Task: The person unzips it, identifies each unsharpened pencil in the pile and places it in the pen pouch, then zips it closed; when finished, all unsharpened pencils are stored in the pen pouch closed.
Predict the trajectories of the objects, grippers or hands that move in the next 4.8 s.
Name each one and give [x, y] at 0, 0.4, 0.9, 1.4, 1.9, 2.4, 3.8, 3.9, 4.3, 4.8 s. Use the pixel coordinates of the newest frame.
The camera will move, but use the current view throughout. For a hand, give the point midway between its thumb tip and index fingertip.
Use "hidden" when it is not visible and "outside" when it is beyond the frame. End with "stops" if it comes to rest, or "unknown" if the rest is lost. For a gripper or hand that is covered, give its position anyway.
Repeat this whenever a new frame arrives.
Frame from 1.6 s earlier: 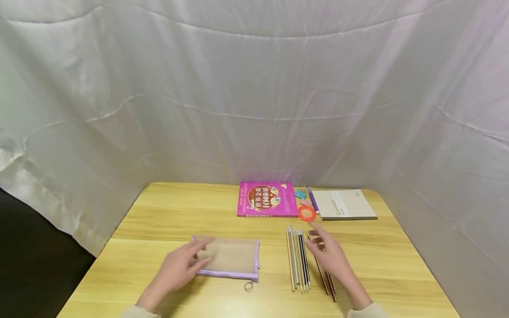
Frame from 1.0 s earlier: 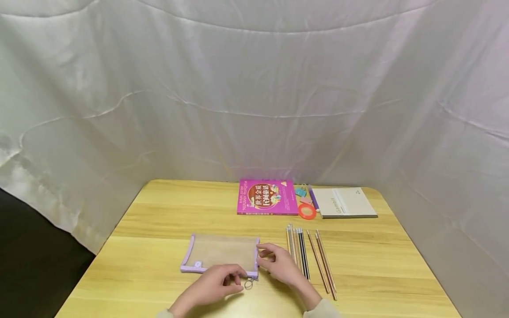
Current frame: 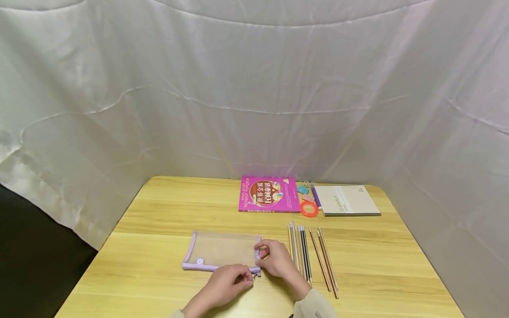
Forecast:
mesh pen pouch with purple trim: [224, 254] [227, 248] [227, 247] [228, 246] [241, 244] stops
left hand: [254, 283] [254, 277] [255, 274] [252, 273] [205, 262] [195, 260] [208, 255] [215, 253] [227, 248] [232, 247]
right hand: [258, 256] [260, 252] [260, 249] [262, 249] [274, 244] stops

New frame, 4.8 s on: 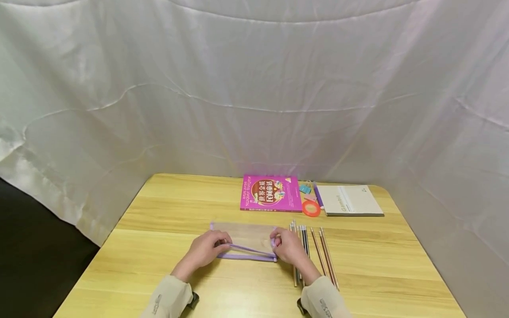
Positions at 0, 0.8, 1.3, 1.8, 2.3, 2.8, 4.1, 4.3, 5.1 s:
left hand: [233, 246] [231, 248] [233, 248] [236, 251] [239, 254] stops
right hand: [275, 244] [293, 232] [328, 231] [333, 240] [330, 244] [334, 245] [326, 246] [326, 247] [333, 232]

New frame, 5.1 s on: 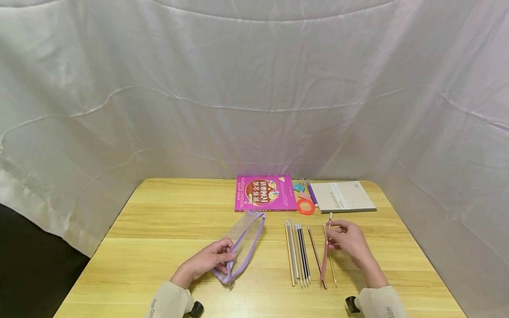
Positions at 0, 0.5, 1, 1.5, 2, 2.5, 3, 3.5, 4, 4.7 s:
pink pencil: [327, 247] [307, 237] [278, 233] [264, 238] [255, 244] [254, 241] hidden hidden hidden hidden
left hand: [236, 257] [237, 258] [240, 258] [240, 257] [242, 254] [246, 253] [246, 249] stops
right hand: [328, 229] [311, 221] [284, 219] [274, 224] [262, 230] [258, 228] [260, 229] [295, 222] [315, 236] [313, 241]

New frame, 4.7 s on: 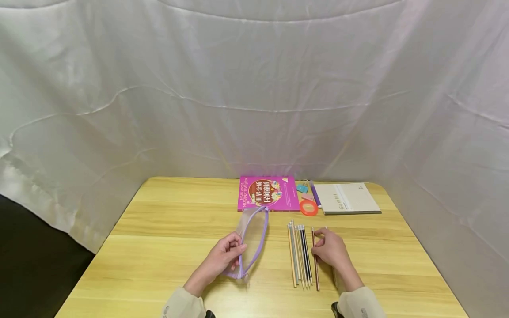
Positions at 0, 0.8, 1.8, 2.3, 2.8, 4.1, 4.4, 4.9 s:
dark red pencil: [316, 259] [311, 240] [276, 235] [263, 243] [260, 246] hidden hidden hidden
right hand: [316, 242] [320, 222] [290, 219] [274, 227] [270, 230] [301, 232] [299, 236] [300, 240]

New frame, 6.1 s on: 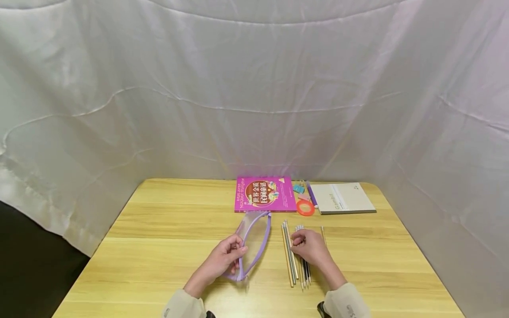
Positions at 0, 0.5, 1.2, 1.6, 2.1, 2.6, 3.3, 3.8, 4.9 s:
yellow pencil: [292, 251] [292, 251] [291, 250] [293, 250] [293, 250] [295, 235] [283, 232] [266, 241] hidden
right hand: [293, 244] [300, 245] [291, 242] [293, 243] [293, 242] [297, 232] [285, 230] [267, 239] [261, 243]

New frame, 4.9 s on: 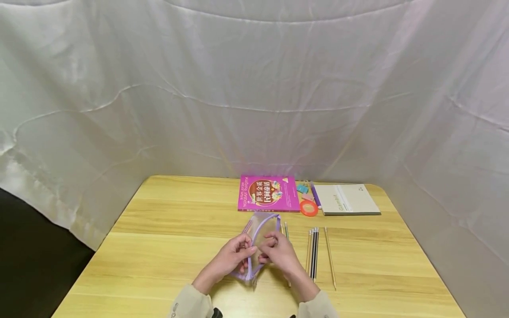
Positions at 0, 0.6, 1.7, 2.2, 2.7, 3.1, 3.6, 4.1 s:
gray-blue pencil: [290, 253] [290, 253] [292, 253] [293, 252] [296, 239] [292, 234] [283, 236] [274, 238]
right hand: [264, 242] [288, 235] [291, 243] [292, 243] [298, 228] [296, 225] [288, 229] [279, 230]

